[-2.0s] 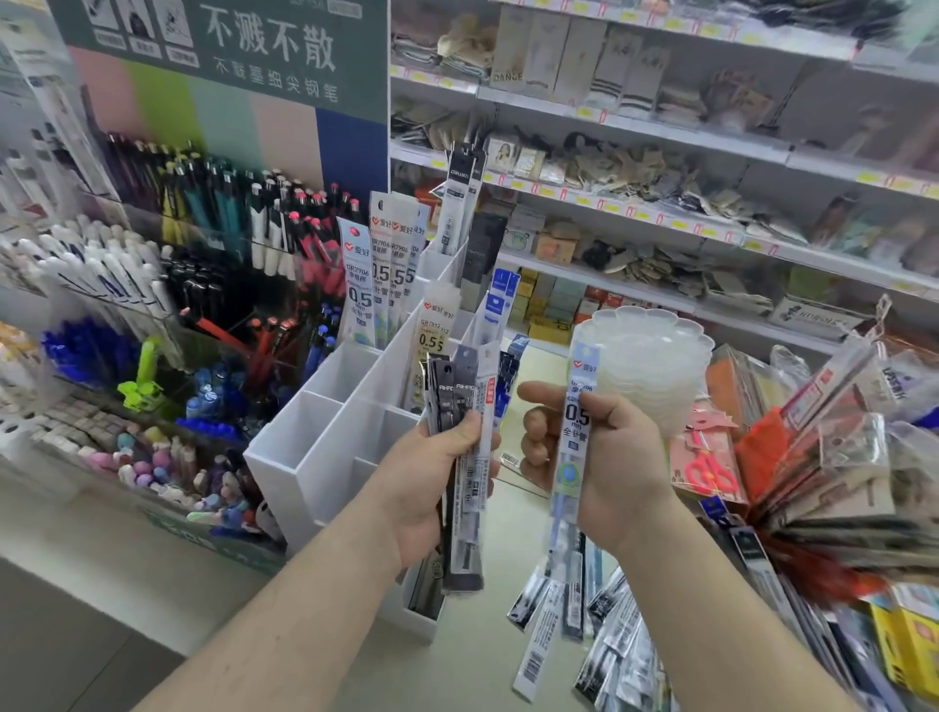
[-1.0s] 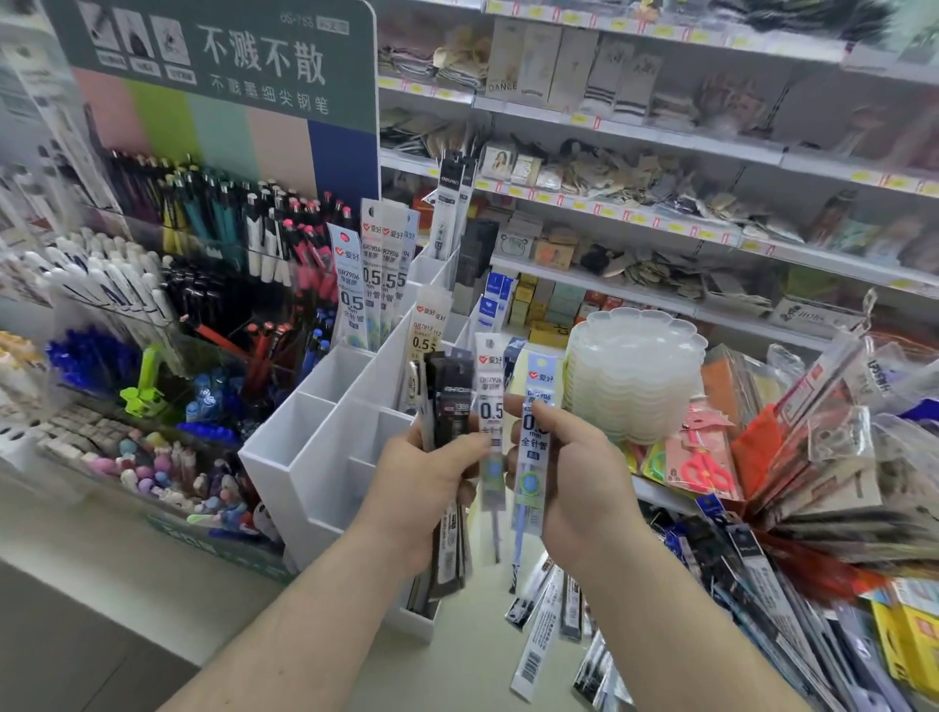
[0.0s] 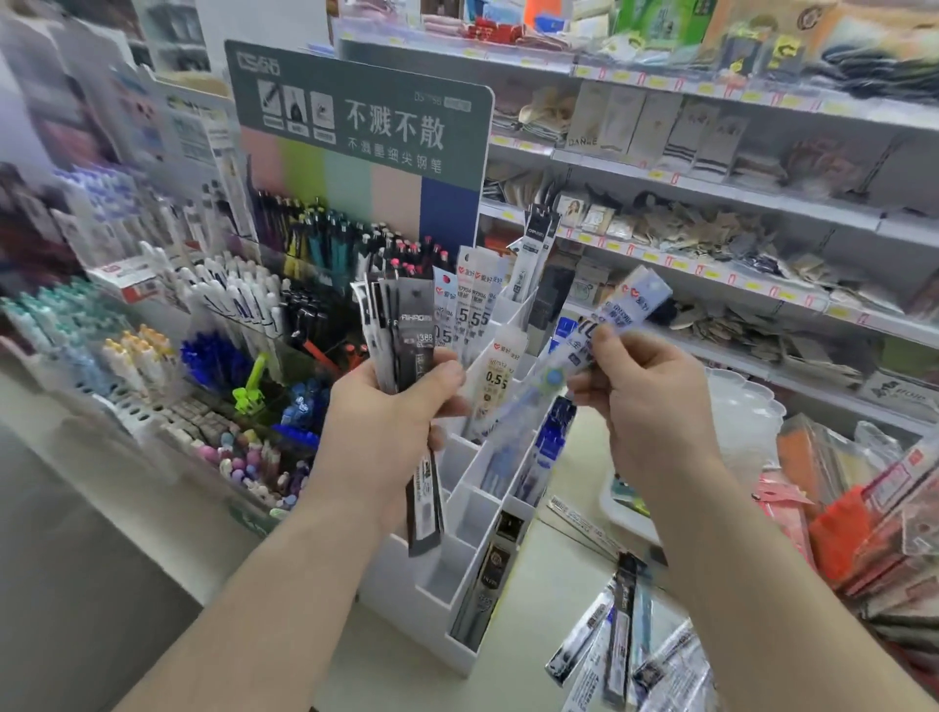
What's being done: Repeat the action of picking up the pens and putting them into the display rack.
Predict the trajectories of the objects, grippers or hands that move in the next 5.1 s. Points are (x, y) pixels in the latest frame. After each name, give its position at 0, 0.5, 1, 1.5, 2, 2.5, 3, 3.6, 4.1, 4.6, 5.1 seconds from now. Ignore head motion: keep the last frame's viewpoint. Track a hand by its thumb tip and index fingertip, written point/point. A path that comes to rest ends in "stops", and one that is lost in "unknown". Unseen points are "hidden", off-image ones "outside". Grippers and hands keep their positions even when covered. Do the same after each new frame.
light blue 0.5 pen refill pack: (572, 352) (484, 293) (448, 312) stops
bunch of black-and-white pen refill packs: (408, 404) (373, 408) (450, 446) (515, 466) (510, 474) (505, 475) (494, 480) (502, 487) (487, 491) (509, 501) (503, 481)
dark grey pen refill packs: hidden hidden hidden hidden (570, 458) (555, 473) (536, 477) (543, 484) (576, 484) (588, 483) (556, 483)
left hand: (453, 367)/(457, 360) (403, 345)/(408, 345) (495, 393)/(496, 400) (543, 446)/(559, 439) (537, 457)/(551, 443) (535, 460)/(541, 448) (539, 464)/(544, 456) (540, 465)/(544, 460) (521, 442)/(515, 464) (516, 463)/(541, 470) (548, 469)/(538, 449)
right hand: (593, 330)/(588, 353) (487, 282)/(488, 306) (493, 324)/(493, 332) (517, 494)/(547, 476) (545, 485)/(553, 490) (531, 491)/(549, 483) (535, 462)/(533, 485) (527, 509)/(517, 486) (553, 494)/(546, 480) (563, 491)/(547, 479) (532, 507)/(535, 485)

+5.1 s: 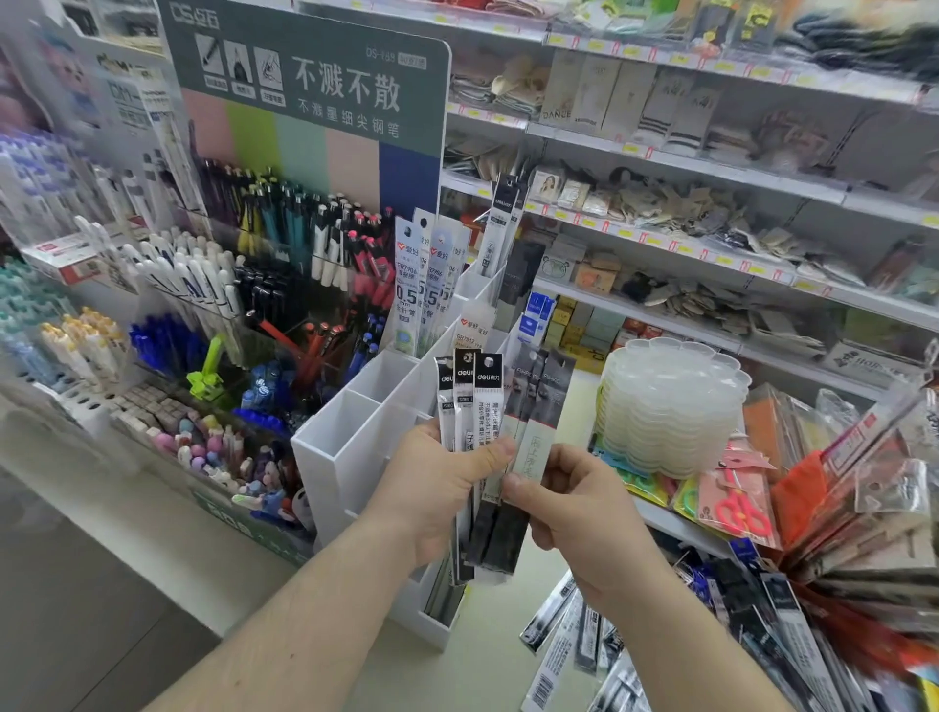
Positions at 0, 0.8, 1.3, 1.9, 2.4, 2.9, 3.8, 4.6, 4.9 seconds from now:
bunch of black-and-white pen refill packs: (469, 458) (465, 403) (462, 396) (464, 387) (477, 414) (525, 474) (492, 482) (505, 497) (496, 486)
dark grey pen refill packs: (522, 458) (537, 407) (545, 266) (518, 279) stops
left hand: (514, 444)/(506, 425) (506, 393)/(499, 397) (498, 368)/(490, 367) (500, 364)/(503, 358) (503, 379)/(515, 384) (531, 446)/(567, 444) (507, 443)/(530, 454) (529, 421)/(558, 474) (538, 480)/(552, 464)
right hand: (499, 482)/(503, 461) (521, 423)/(517, 415) (524, 282)/(531, 283) (499, 320)/(509, 320) (522, 308)/(528, 308) (525, 416)/(528, 430) (592, 407)/(556, 407) (512, 446)/(533, 469) (512, 447)/(514, 452)

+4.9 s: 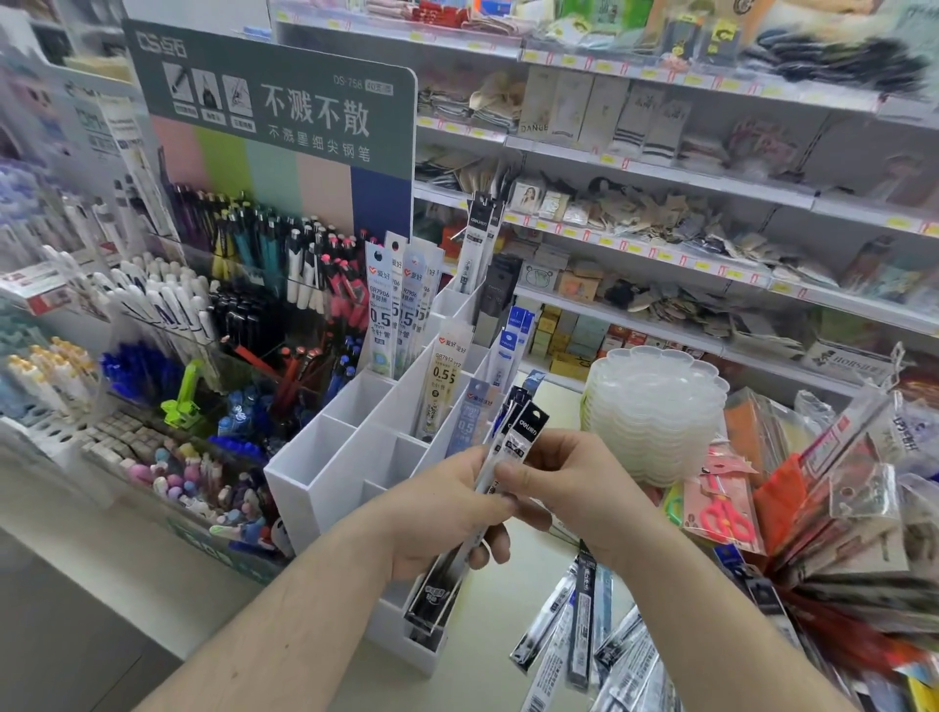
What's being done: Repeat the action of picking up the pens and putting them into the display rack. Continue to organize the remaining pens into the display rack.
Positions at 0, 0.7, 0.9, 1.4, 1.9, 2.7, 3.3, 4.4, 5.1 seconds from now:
bunch of black-and-white pen refill packs: (477, 506) (522, 359) (554, 261) (483, 224) (472, 237) (484, 269) stops
bunch of assorted blue-and-white pen refill packs: (572, 620) (572, 620) (572, 620) (572, 620) (572, 620) (572, 620) (581, 618) (562, 640) (532, 626)
left hand: (518, 499)/(532, 482) (485, 388)/(504, 391) (439, 324)/(432, 310) (425, 374)/(420, 372) (426, 372)/(425, 370) (563, 487)/(570, 483) (603, 669)/(611, 608) (624, 650)/(545, 567) (544, 625)/(533, 540)
right hand: (492, 467)/(494, 471) (527, 357)/(512, 365) (551, 261)/(557, 264) (479, 230)/(493, 243) (451, 261)/(470, 270) (569, 414)/(574, 408) (637, 709)/(630, 695) (601, 696)/(594, 659) (613, 697)/(606, 636)

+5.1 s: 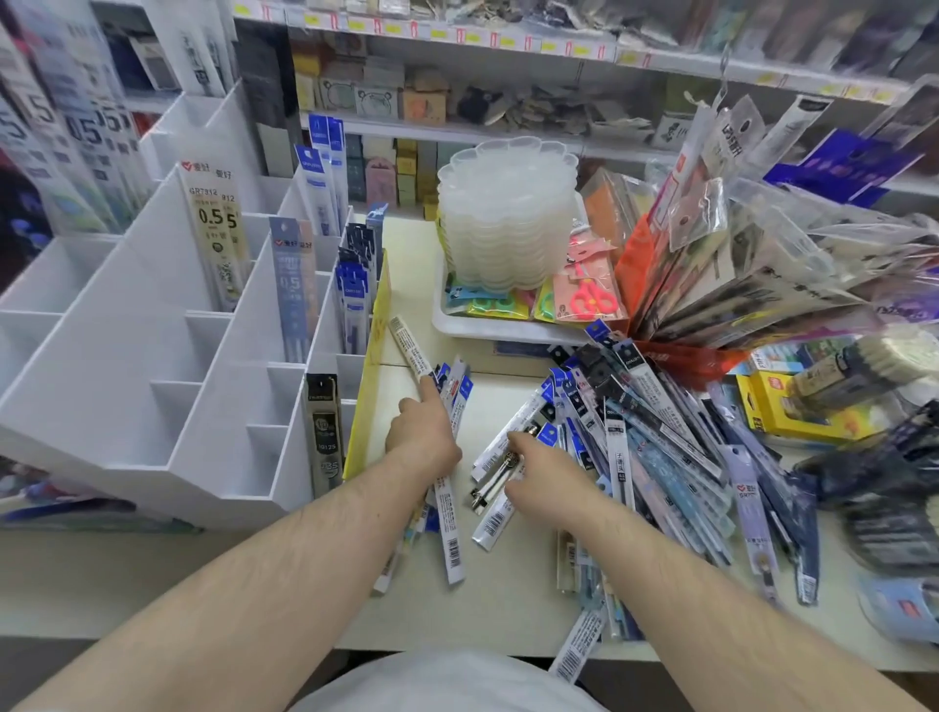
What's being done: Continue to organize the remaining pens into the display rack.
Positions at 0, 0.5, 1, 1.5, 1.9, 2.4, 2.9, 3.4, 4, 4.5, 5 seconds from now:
bunch of assorted blue-and-white pen refill packs: (437, 455) (420, 413) (352, 342) (400, 344) (386, 394) (380, 421) (401, 432) (416, 427) (421, 419) (369, 346) (213, 301)
navy-topped pen refill pack: hidden hidden (413, 376) (430, 392) (459, 418) (459, 418) (464, 426) (461, 438) (477, 393) (480, 317) (440, 234)
left hand: (450, 449)/(422, 381) (449, 428)/(424, 334) (391, 351)/(333, 275) (440, 361)/(391, 293) (450, 438)/(407, 375) (417, 438)/(390, 401) (441, 450)/(403, 411) (442, 460)/(414, 417) (456, 452)/(439, 413) (417, 366)/(407, 341) (279, 312)/(266, 284)
right hand: (518, 481)/(505, 437) (509, 422)/(493, 405) (441, 446)/(429, 419) (418, 482)/(397, 389) (403, 448)/(396, 421) (478, 416)/(466, 389) (456, 426)/(475, 393) (486, 478)/(451, 465) (463, 397)/(460, 432) (470, 323)/(454, 347) (443, 257)/(448, 267)

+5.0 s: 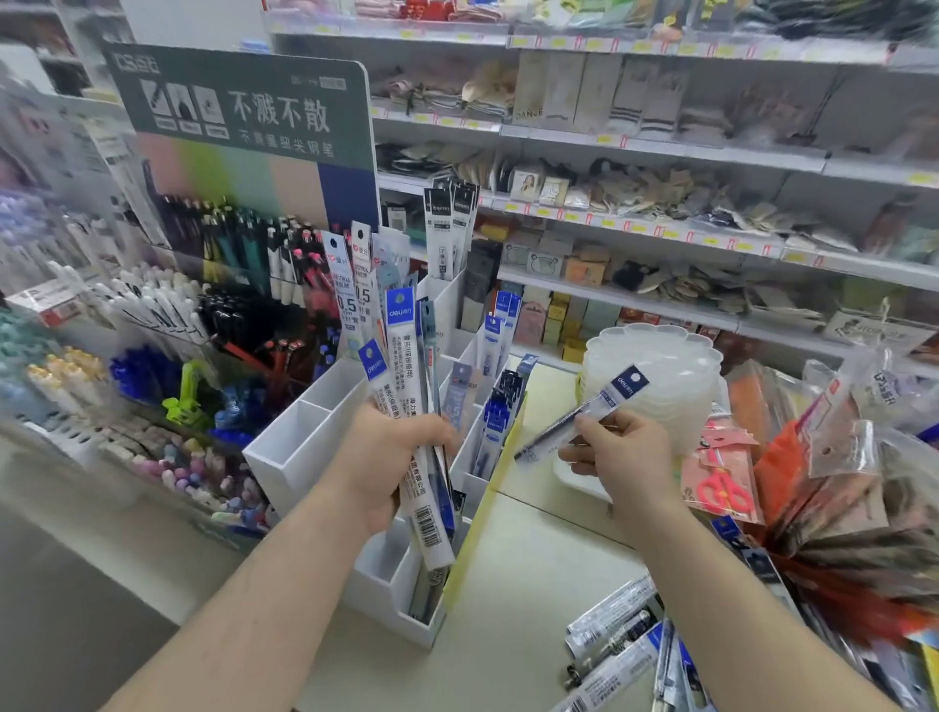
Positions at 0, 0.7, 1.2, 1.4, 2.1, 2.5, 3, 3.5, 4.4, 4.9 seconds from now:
bunch of assorted blue-and-white pen refill packs: (415, 426) (406, 428) (412, 439) (422, 452) (462, 453) (438, 426) (342, 327) (337, 342) (425, 401) (392, 369)
navy-topped pen refill pack: (582, 414) (512, 399) (502, 406) (497, 400) hidden hidden hidden hidden hidden hidden
black-topped white pen refill pack: hidden hidden hidden hidden (511, 438) (541, 414) (508, 246) (450, 230) (452, 223) (452, 223)
single dark grey pen refill pack: hidden hidden hidden hidden hidden hidden hidden hidden (464, 320) (551, 279)
left hand: (453, 444)/(447, 418) (441, 452)/(446, 419) (445, 463)/(451, 429) (459, 481)/(468, 442) (492, 461)/(503, 427) (468, 436)/(458, 404) (386, 338)/(363, 297) (379, 348)/(358, 313) (463, 410)/(455, 365) (428, 382)/(410, 345)
right hand: (579, 421)/(581, 431) (516, 407)/(513, 419) (512, 439)/(506, 445) (520, 418)/(508, 413) (504, 428)/(495, 443) (548, 405)/(547, 403) (511, 246)/(510, 253) (449, 236)/(448, 249) (456, 357)/(443, 371) (548, 288)/(543, 281)

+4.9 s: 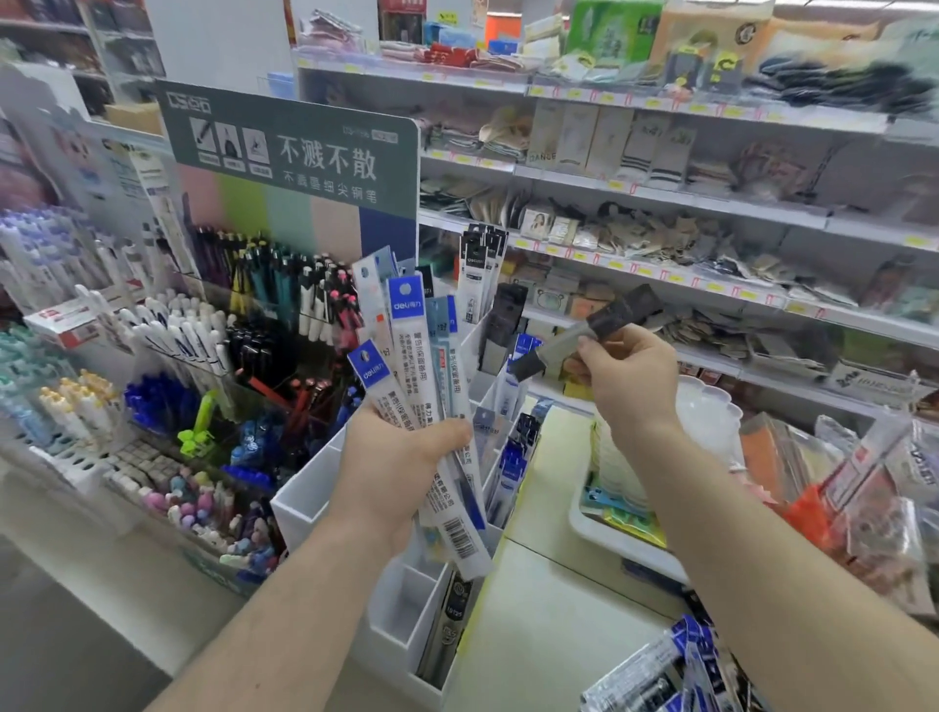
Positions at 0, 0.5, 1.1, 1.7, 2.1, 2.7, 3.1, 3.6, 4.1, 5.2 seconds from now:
bunch of assorted blue-and-white pen refill packs: (425, 418) (408, 411) (463, 459) (532, 549) (516, 544) (519, 531) (501, 526) (503, 518) (443, 461) (460, 440)
single dark grey pen refill pack: (584, 333) (502, 330) (504, 310) hidden hidden hidden hidden hidden hidden hidden
pair of blue-topped pen refill packs: hidden hidden hidden (556, 550) (560, 563) (572, 543) (602, 523) (554, 515) (604, 396) (516, 383)
left hand: (462, 434)/(445, 395) (450, 424)/(430, 379) (502, 472)/(482, 430) (551, 568)/(555, 506) (559, 560)/(553, 513) (557, 580)/(542, 502) (543, 562)/(523, 495) (549, 569)/(522, 489) (477, 478)/(468, 441) (487, 464)/(481, 426)
right hand: (580, 341)/(578, 335) (500, 342)/(492, 348) (526, 364)/(522, 379) (547, 509)/(537, 494) (545, 499)/(534, 501) (563, 471)/(539, 470) (598, 460)/(557, 464) (550, 458)/(540, 471) (603, 385)/(598, 392) (513, 399)/(521, 386)

